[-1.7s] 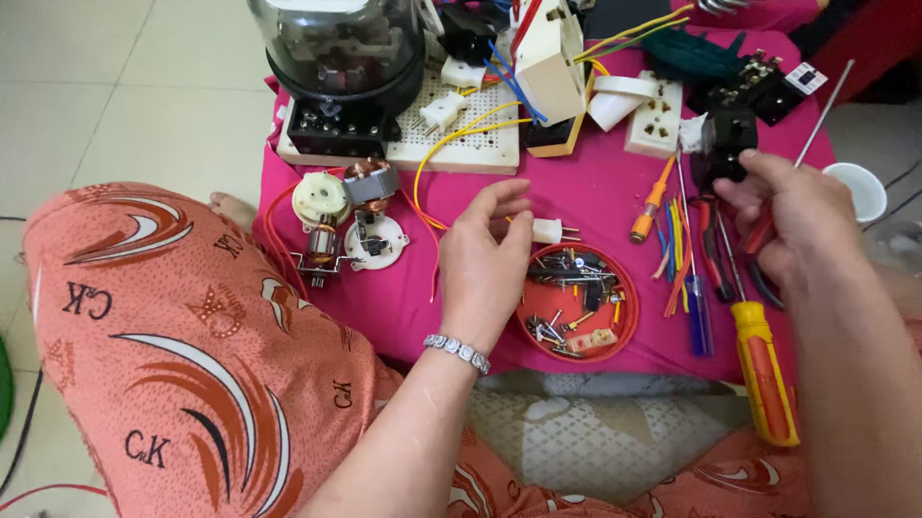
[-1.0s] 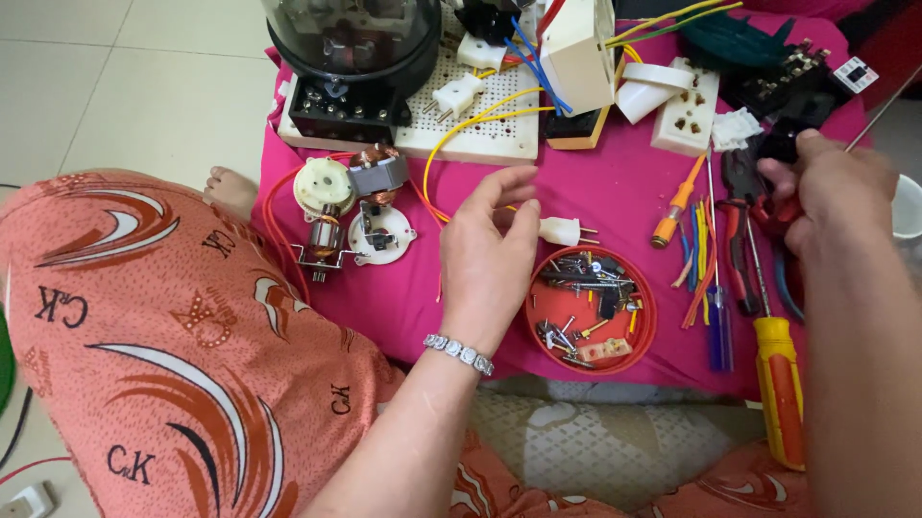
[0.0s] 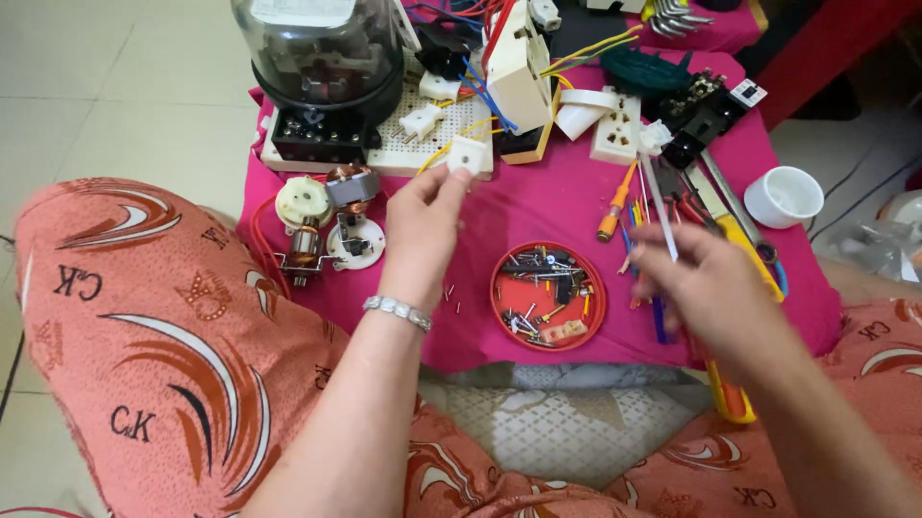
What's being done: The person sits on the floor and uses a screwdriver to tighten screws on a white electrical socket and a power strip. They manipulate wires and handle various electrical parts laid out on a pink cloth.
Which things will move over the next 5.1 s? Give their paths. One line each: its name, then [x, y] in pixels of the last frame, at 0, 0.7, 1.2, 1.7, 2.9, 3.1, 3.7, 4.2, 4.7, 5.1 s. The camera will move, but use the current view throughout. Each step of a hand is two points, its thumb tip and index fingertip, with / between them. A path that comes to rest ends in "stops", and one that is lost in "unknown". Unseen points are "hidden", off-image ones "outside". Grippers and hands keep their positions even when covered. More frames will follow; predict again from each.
long red-handled screwdriver: [674, 262] [649, 324] [610, 310] [602, 275] [607, 270] stops
white two-pin plug with yellow wires: [467, 155] [461, 182] [435, 171] [456, 204] [520, 243] stops
left hand: [460, 177]/[466, 172] [451, 206]/[448, 183] [447, 203]/[410, 159] [461, 235]/[462, 174] [456, 294]/[463, 284] [443, 285]/[453, 283] [441, 285]/[449, 279] [437, 282]/[442, 263] [336, 270]/[356, 276] [330, 279]/[361, 276]
right hand: [641, 255]/[629, 238] [638, 343]/[634, 281] [568, 324]/[589, 290] [582, 286]/[582, 260] [587, 278]/[594, 259] stops

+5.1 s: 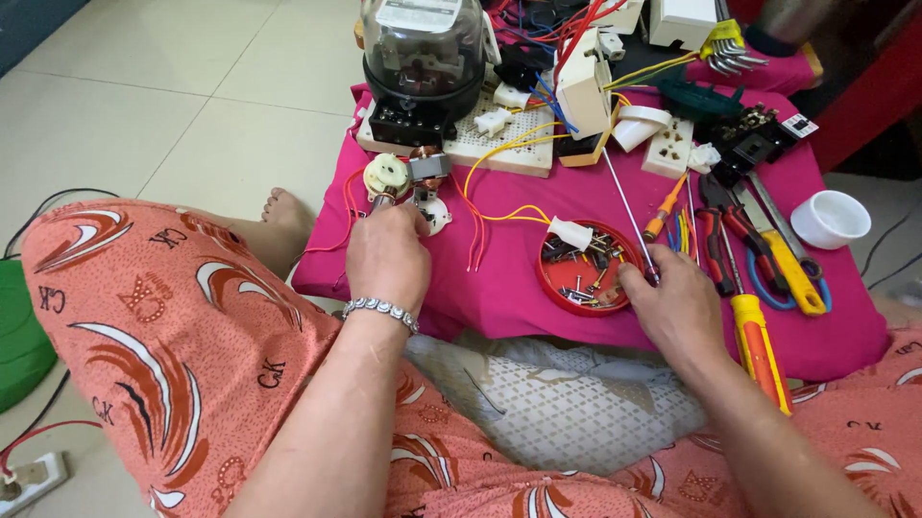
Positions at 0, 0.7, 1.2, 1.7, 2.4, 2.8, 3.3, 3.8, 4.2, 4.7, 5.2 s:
long red-handled screwdriver: [648, 265] [644, 267] [654, 271] [658, 333] [652, 323] [655, 318] [660, 317] [653, 318] stops
white two-pin plug with yellow wires: [572, 233] [571, 243] [562, 205] [551, 193] [532, 185] [543, 184] [528, 178] [533, 186] [546, 185] stops
left hand: [400, 237]/[426, 240] [556, 261]/[573, 223] [561, 216]/[555, 203] [550, 204]/[542, 197] [519, 191]/[536, 190] [532, 190]/[543, 189] [546, 211]/[524, 158] [512, 181]/[529, 197] [523, 181]/[541, 202] [532, 189]/[541, 188] [539, 195]/[545, 185]
right hand: [627, 271]/[642, 257] [623, 273]/[632, 257] [630, 274]/[645, 248] [645, 350]/[641, 300] [640, 339]/[625, 295] [640, 330]/[627, 286] [648, 329]/[640, 283] [643, 334]/[629, 287] [640, 334]/[625, 294] [645, 328]/[628, 292] [682, 310]/[660, 330]

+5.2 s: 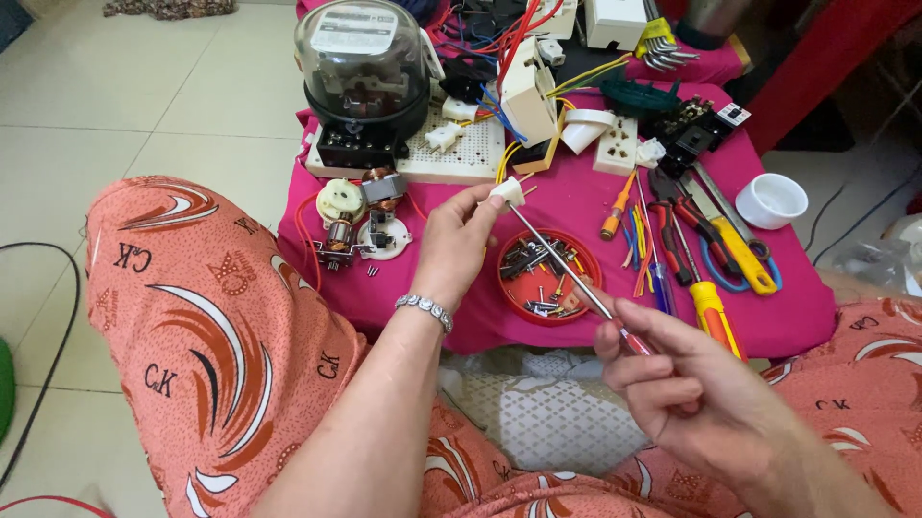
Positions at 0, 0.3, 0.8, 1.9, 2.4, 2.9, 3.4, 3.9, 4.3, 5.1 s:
long red-handled screwdriver: [608, 317] [601, 322] [605, 323] [614, 324] [620, 328] [618, 325] [617, 342] [628, 354] [636, 364] [645, 369]
white two-pin plug with yellow wires: [507, 194] [512, 197] [515, 202] [511, 197] [515, 208] [512, 206] [531, 221] [539, 228] [543, 234] [551, 242]
left hand: [494, 204]/[500, 194] [501, 207]/[506, 196] [504, 213]/[504, 203] [504, 206]/[501, 197] [506, 216]/[498, 209] [505, 215]/[501, 208] [534, 227]/[526, 220] [549, 234]/[534, 231] [549, 242]/[537, 237] [552, 245]/[544, 242]
right hand: [638, 304]/[619, 327] [619, 319]/[580, 290] [610, 330]/[588, 297] [633, 320]/[598, 307] [616, 357]/[598, 298] [608, 331]/[599, 308] [626, 332]/[600, 348] [621, 328]/[602, 343] [622, 329]/[606, 339] [621, 341]/[608, 335]

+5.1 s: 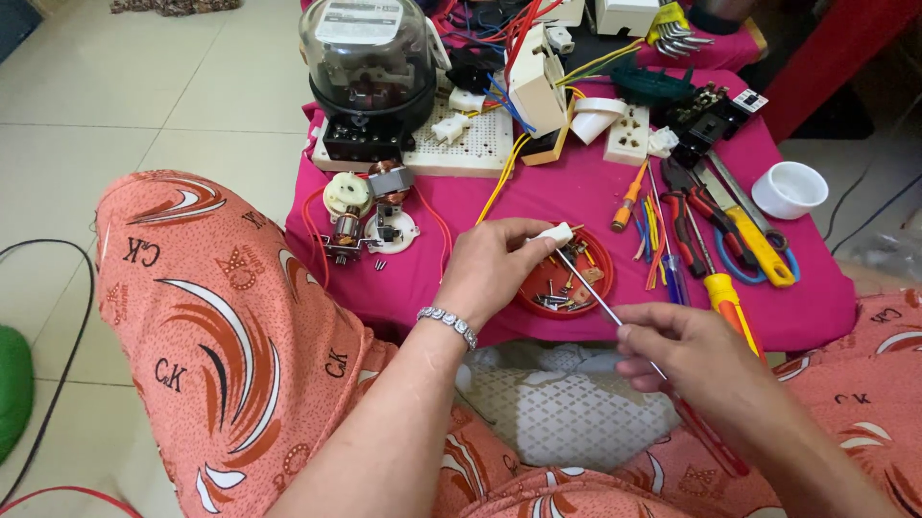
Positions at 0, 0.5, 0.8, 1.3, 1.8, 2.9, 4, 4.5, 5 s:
long red-handled screwdriver: [653, 366] [660, 373] [660, 373] [653, 385] [663, 392] [672, 367] [645, 318] [613, 286] [609, 285]
white two-pin plug with yellow wires: [556, 236] [559, 252] [564, 251] [566, 257] [555, 259] [542, 243] [556, 234] [558, 248] [556, 251]
left hand: [558, 239]/[550, 236] [557, 258]/[544, 256] [550, 256]/[548, 253] [550, 270]/[552, 256] [547, 276]/[552, 251] [521, 236]/[534, 249] [546, 260]/[557, 215] [575, 278]/[565, 224] [568, 274]/[563, 232]
right hand: [628, 337]/[614, 330] [626, 342]/[614, 351] [637, 335]/[619, 337] [624, 336]/[609, 342] [620, 347]/[614, 350] [631, 324]/[616, 330] [632, 260]/[601, 248] [572, 221]/[573, 239] [581, 222]/[576, 239]

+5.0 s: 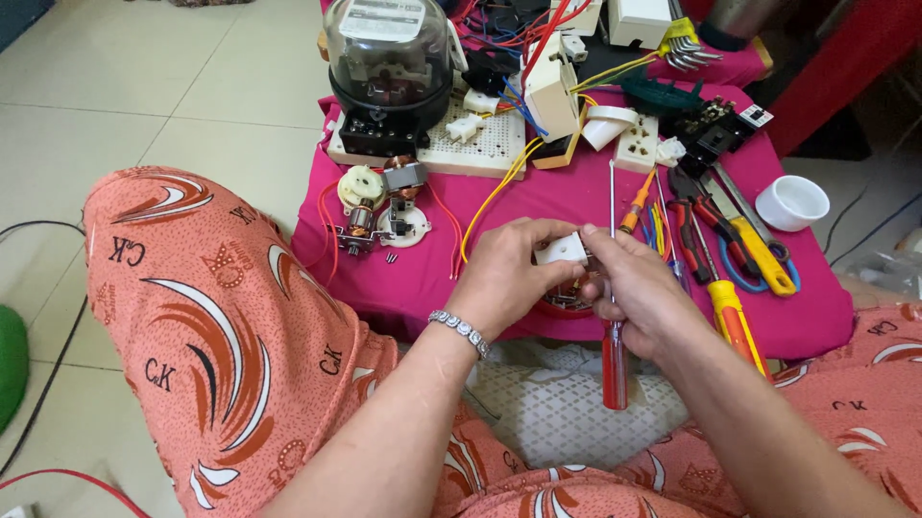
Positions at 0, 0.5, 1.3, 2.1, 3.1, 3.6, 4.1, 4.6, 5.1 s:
long red-handled screwdriver: [614, 288] [616, 285] [619, 283] [756, 269] [655, 226] [594, 285] [631, 240] [618, 236] [618, 236]
white two-pin plug with yellow wires: [562, 252] [558, 247] [536, 208] [519, 210] [518, 208] [504, 195] [500, 215] [508, 213] [515, 222]
white plug cover: hidden hidden [559, 234] [708, 222] [672, 149] stops
left hand: [574, 275]/[570, 233] [572, 267]/[569, 227] [532, 203]/[537, 202] [511, 202]/[529, 217] [506, 195]/[529, 210] [504, 181]/[493, 180] [481, 196]/[487, 195] [511, 207]/[507, 199] [521, 218]/[509, 203]
right hand: [588, 224]/[582, 241] [594, 225]/[583, 242] [582, 225]/[580, 221] [729, 239]/[730, 223] [615, 185]/[610, 187] [565, 247]/[555, 227] [619, 218]/[611, 189] [634, 193]/[621, 185] [632, 202]/[651, 180]

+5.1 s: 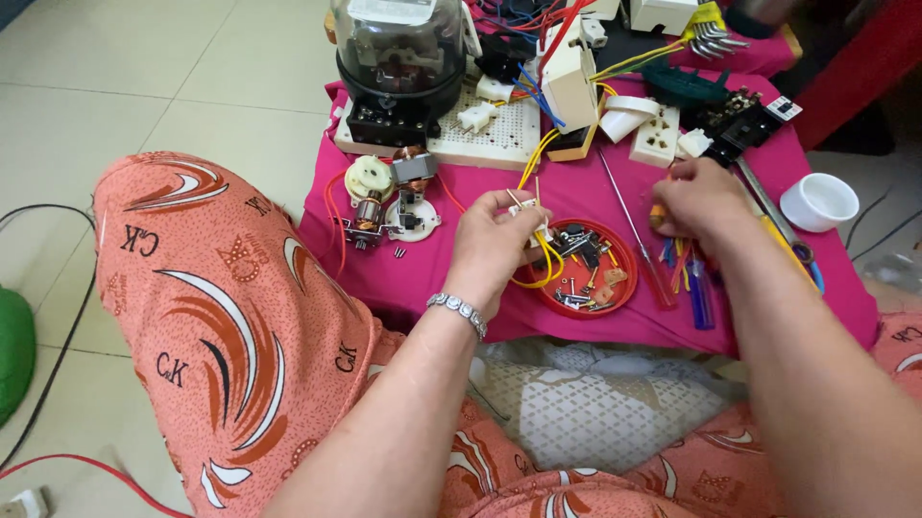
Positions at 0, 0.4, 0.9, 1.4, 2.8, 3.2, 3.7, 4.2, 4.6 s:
white two-pin plug with yellow wires: [530, 219] [540, 224] [541, 221] [537, 222] [517, 222] [496, 215] [469, 205] [483, 209] [504, 206]
small orange tester screwdriver: [660, 206] [708, 202] [599, 274] [571, 269] hidden [550, 259] [591, 275] [607, 316] [664, 249]
left hand: [537, 215]/[524, 198] [547, 215]/[545, 203] [531, 196]/[547, 211] [528, 193]/[547, 209] [499, 203]/[513, 217] [487, 205]/[499, 220] [495, 187]/[500, 200] [516, 189]/[518, 200] [531, 187]/[538, 195]
right hand: [650, 198]/[669, 175] [728, 192]/[694, 170] [614, 301]/[585, 259] [577, 284]/[556, 243] [548, 292]/[510, 243] [564, 285]/[526, 232] [611, 290]/[576, 256] [625, 329]/[590, 300] [677, 280]/[663, 244]

